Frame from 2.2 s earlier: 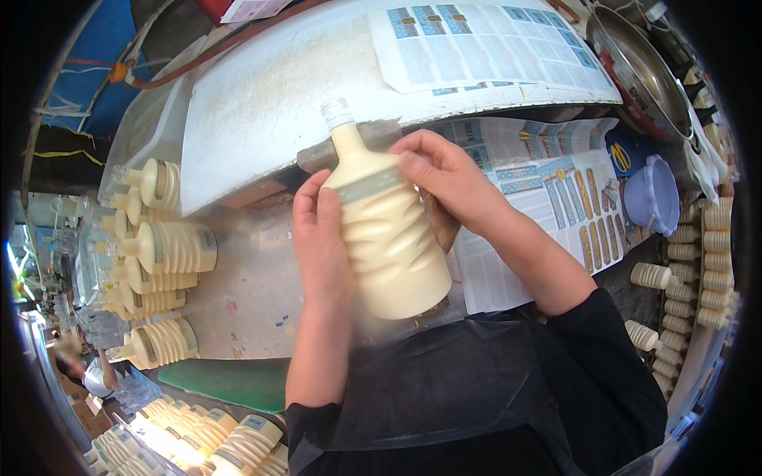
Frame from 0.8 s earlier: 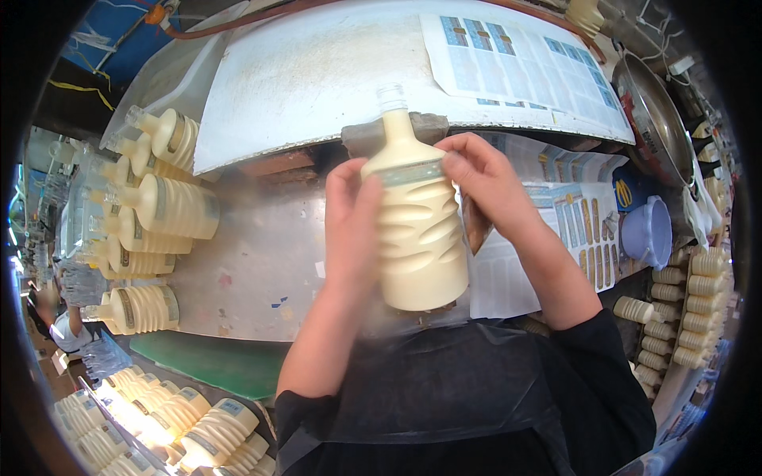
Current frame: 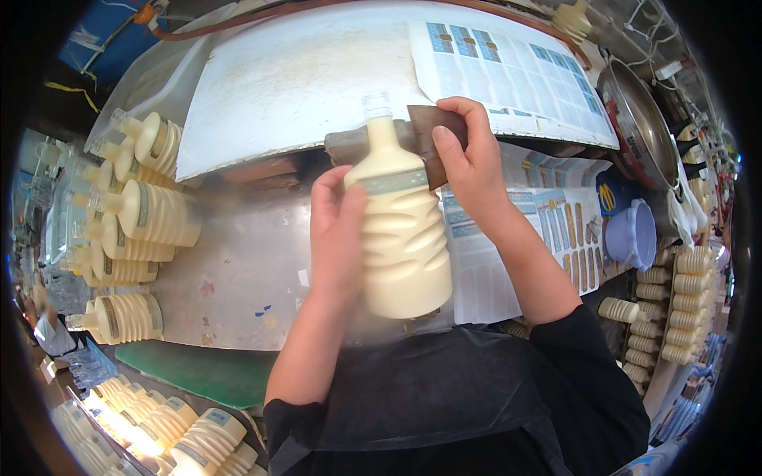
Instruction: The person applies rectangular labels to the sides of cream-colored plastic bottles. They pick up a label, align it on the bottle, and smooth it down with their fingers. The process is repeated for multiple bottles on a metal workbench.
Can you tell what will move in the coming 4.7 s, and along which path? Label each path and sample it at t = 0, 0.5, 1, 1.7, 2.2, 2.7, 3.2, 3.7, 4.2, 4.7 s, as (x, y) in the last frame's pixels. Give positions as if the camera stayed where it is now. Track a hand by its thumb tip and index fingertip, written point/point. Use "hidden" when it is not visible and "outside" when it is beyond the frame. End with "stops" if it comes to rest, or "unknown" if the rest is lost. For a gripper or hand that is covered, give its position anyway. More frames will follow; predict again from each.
brown flat scraper: (436, 140) (413, 137) (369, 121) (433, 144) (439, 228) (440, 227) (442, 234) (460, 158) (403, 188) hidden
blue strip label: (393, 182) (388, 181) (388, 182) (388, 184) (374, 184) (373, 186) (383, 185) (392, 182) (381, 177) hidden
left hand: (359, 187)/(352, 169) (336, 183)/(354, 168) (336, 183)/(361, 168) (350, 177)/(352, 164) (394, 177)/(352, 151) (386, 175)/(350, 151) (376, 172)/(351, 149) (381, 220)/(347, 161) (397, 232)/(338, 186) (408, 244)/(348, 182)
right hand: (438, 130)/(443, 102) (421, 124)/(418, 95) (382, 130)/(379, 98) (441, 139)/(444, 111) (406, 162)/(398, 172) (401, 167)/(390, 164) (399, 172)/(389, 166) (463, 144)/(448, 133) (414, 225)/(408, 206) (411, 157)/(410, 141)

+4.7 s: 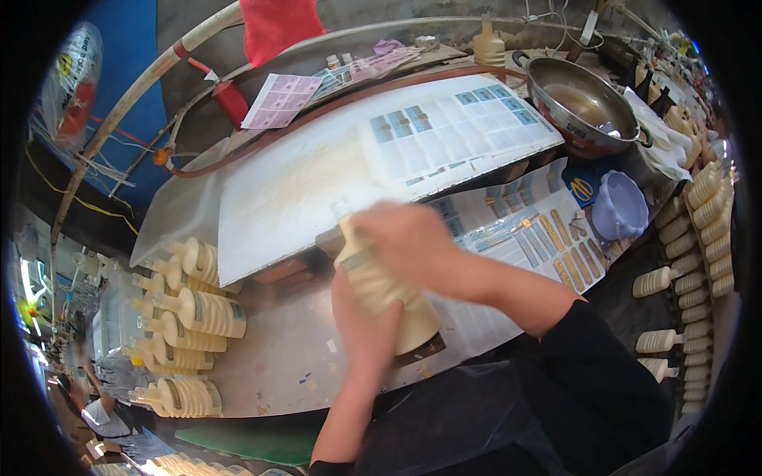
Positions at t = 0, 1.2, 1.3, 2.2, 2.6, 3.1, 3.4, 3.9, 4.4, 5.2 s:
cream ribbed bottle: (388, 289) (377, 285) (381, 285) (380, 273) (380, 273) (380, 274) (381, 274) (382, 274) (383, 272) (390, 273)
brown flat scraper: hidden (509, 202) (511, 201) (465, 352) (454, 348) (458, 343) (454, 347) (413, 313) (418, 315) hidden
blue barcode label: hidden (479, 156) (482, 162) (402, 324) (401, 322) (403, 324) (403, 324) (403, 330) (407, 330) (409, 322)
left hand: (397, 300)/(340, 267) (383, 313)/(336, 285) (383, 315)/(338, 289) (389, 330)/(351, 304) (401, 333)/(352, 304) (390, 334)/(350, 304) (396, 335)/(353, 304) (405, 337)/(352, 307) (378, 322)/(354, 307) (344, 319)/(355, 307)
right hand: (369, 237)/(365, 227) (494, 173)/(494, 169) (494, 175)/(494, 170) (434, 333)/(428, 308) (412, 325)/(422, 277) (414, 318)/(420, 276) (413, 318)/(421, 277) (418, 315)/(410, 298) (427, 314)/(425, 294) (395, 368)/(388, 364)

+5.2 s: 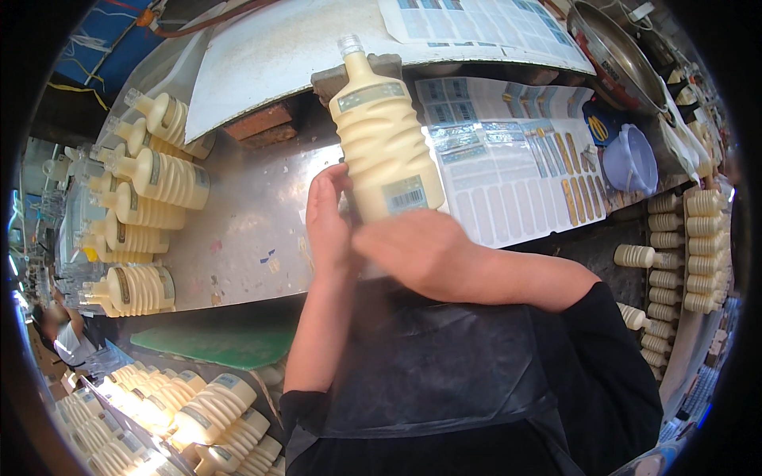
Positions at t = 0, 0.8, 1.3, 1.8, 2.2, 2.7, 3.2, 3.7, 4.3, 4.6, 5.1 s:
cream ribbed bottle: (383, 148) (383, 153) (373, 151) (346, 190) (175, 265) (151, 266) stops
cream ribbed bottle: (630, 317) (630, 317) (630, 317) (630, 317) (630, 317) (630, 317) (630, 317) (634, 309) (640, 293) (657, 267) (383, 145)
brown flat scraper: hidden (399, 225) (442, 180) (473, 148) (553, 156) (648, 246) (618, 344) (622, 326) (625, 318) (668, 311) (458, 193)
blue strip label: (370, 96) (373, 102) (356, 114) (334, 182) hidden hidden hidden hidden hidden hidden (137, 266)
blue barcode label: (405, 195) (402, 210) (409, 208) (416, 201) hidden hidden hidden hidden hidden hidden (179, 259)
left hand: (329, 179)/(344, 167) (349, 68)/(336, 48) (327, 55)/(307, 55) (234, 147)/(220, 157) (118, 232)/(111, 249) (96, 272)/(86, 281) (100, 161)/(92, 172) (241, 27)/(223, 31) (414, 77)/(406, 73) (550, 242)/(570, 180) (401, 150)/(361, 119)
right hand: (387, 243)/(381, 235) (430, 236)/(416, 225) (411, 260)/(389, 247) (475, 133)/(466, 114) (561, 139)/(550, 129) (653, 222)/(652, 224) (632, 332)/(642, 343) (639, 317)/(643, 335) (642, 298)/(643, 304) (670, 267)/(669, 264) (408, 141)/(405, 119)

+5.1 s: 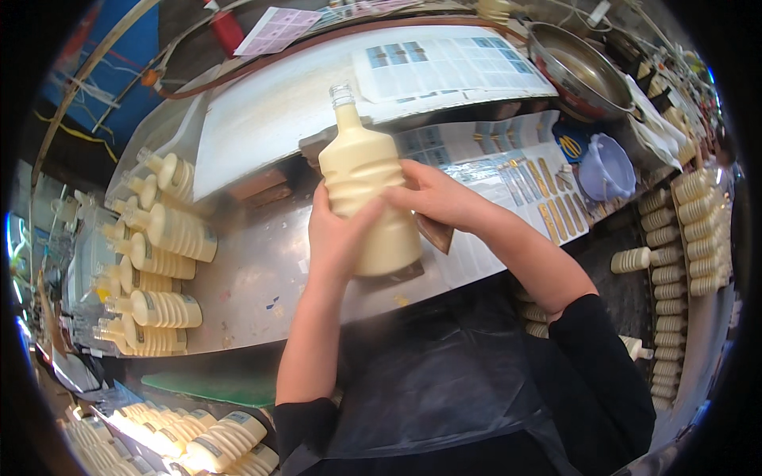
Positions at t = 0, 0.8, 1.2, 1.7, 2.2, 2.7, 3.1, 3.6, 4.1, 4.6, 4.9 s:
cream ribbed bottle: (369, 196) (362, 211) (366, 213) (365, 216) (343, 224) (337, 221) (353, 214) (341, 217) (340, 213) (352, 208) (368, 202)
brown flat scraper: (436, 232) (469, 127) (458, 96) (510, 80) (547, 144) (548, 245) (543, 250) (520, 287) (533, 316) (539, 296) (494, 251)
blue strip label: (512, 186) (512, 186) (512, 186) (512, 186) (512, 186) (512, 189) (512, 190) (492, 223) (511, 245) (525, 250) (466, 210)
left hand: (380, 200)/(347, 176) (370, 225)/(330, 197) (372, 231)/(330, 203) (373, 228)/(329, 202) (354, 238)/(313, 209) (350, 227)/(316, 197) (364, 224)/(323, 197) (353, 222)/(317, 196) (355, 220)/(317, 194) (350, 211)/(322, 190) (354, 208)/(331, 188)
right hand: (385, 192)/(384, 172) (446, 87)/(443, 81) (438, 68)/(429, 61) (494, 57)/(492, 44) (530, 104)/(525, 100) (530, 209)/(527, 208) (529, 216)/(525, 209) (505, 248)/(493, 234) (528, 273)/(528, 260) (539, 259)/(536, 266) (465, 210)/(469, 215)

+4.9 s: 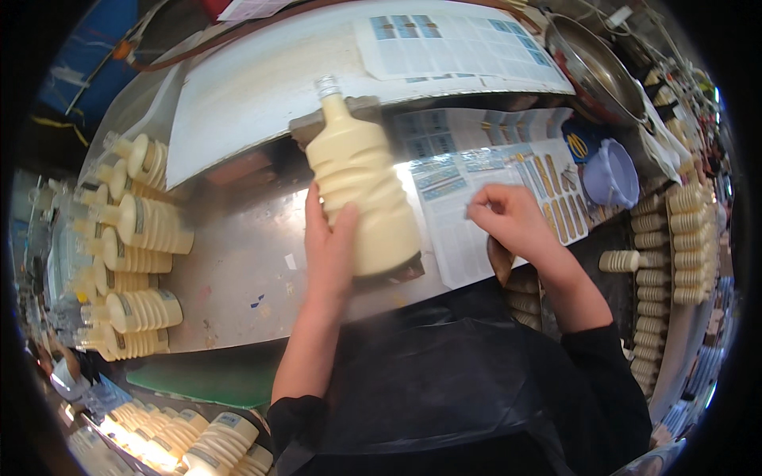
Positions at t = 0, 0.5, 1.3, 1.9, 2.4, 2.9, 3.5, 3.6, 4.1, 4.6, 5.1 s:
brown flat scraper: (500, 257) (427, 183) (427, 188) (417, 195) (424, 188) (421, 195) (441, 185) (441, 189) (425, 191) (424, 192) (421, 201)
blue strip label: (474, 209) (353, 144) (356, 153) (347, 162) (349, 159) (353, 159) (364, 155) (363, 155) (356, 158) (356, 159) (344, 163)
left hand: (351, 204)/(322, 176) (318, 154)/(313, 145) (322, 159)/(315, 149) (318, 161)/(308, 147) (306, 162)/(309, 147) (325, 164)/(316, 149) (368, 185)/(321, 156) (366, 184)/(320, 156) (324, 163)/(311, 151) (318, 163)/(308, 152) (313, 170)/(296, 151)
right hand: (473, 210)/(475, 215) (380, 132)/(379, 141) (383, 140)/(386, 146) (366, 145)/(370, 143) (374, 139)/(373, 138) (373, 145)/(376, 138) (400, 138)/(383, 141) (399, 140)/(382, 142) (382, 139)/(373, 138) (383, 139)/(370, 137) (378, 145)/(371, 136)

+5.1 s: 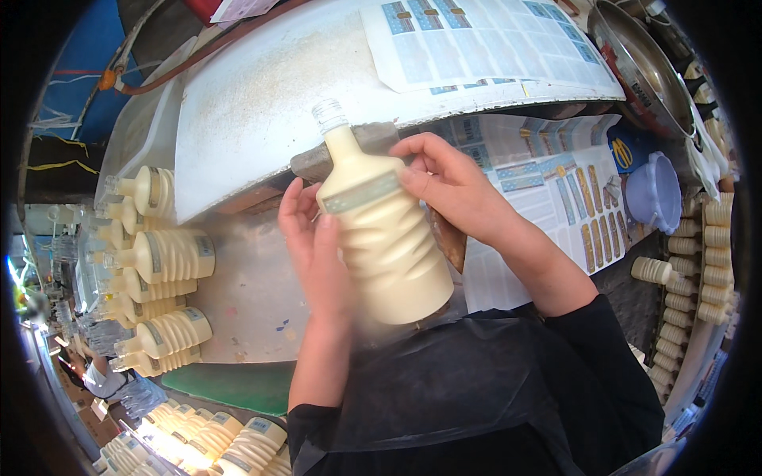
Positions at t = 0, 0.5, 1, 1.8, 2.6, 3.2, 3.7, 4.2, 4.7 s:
brown flat scraper: (449, 239) (443, 240) (466, 267) (454, 274) (446, 232) (330, 149) (413, 120) (341, 134) (394, 133)
blue strip label: (362, 193) (364, 193) (362, 195) (367, 191) (367, 189) (350, 195) (369, 190) (363, 193) (377, 189)
left hand: (326, 209)/(307, 181) (332, 203)/(320, 185) (357, 233)/(303, 191) (383, 236)/(316, 196) (331, 199)/(320, 185) (322, 193)/(324, 181) (309, 195)/(326, 181) (302, 199)/(335, 178) (345, 193)/(332, 180)
right hand: (400, 174)/(393, 158) (389, 180)/(393, 164) (425, 192)/(403, 167) (427, 206)/(414, 172) (394, 170)/(392, 164) (353, 145)/(351, 101) (413, 119)/(412, 89) (349, 157)/(338, 118) (402, 132)/(388, 108)

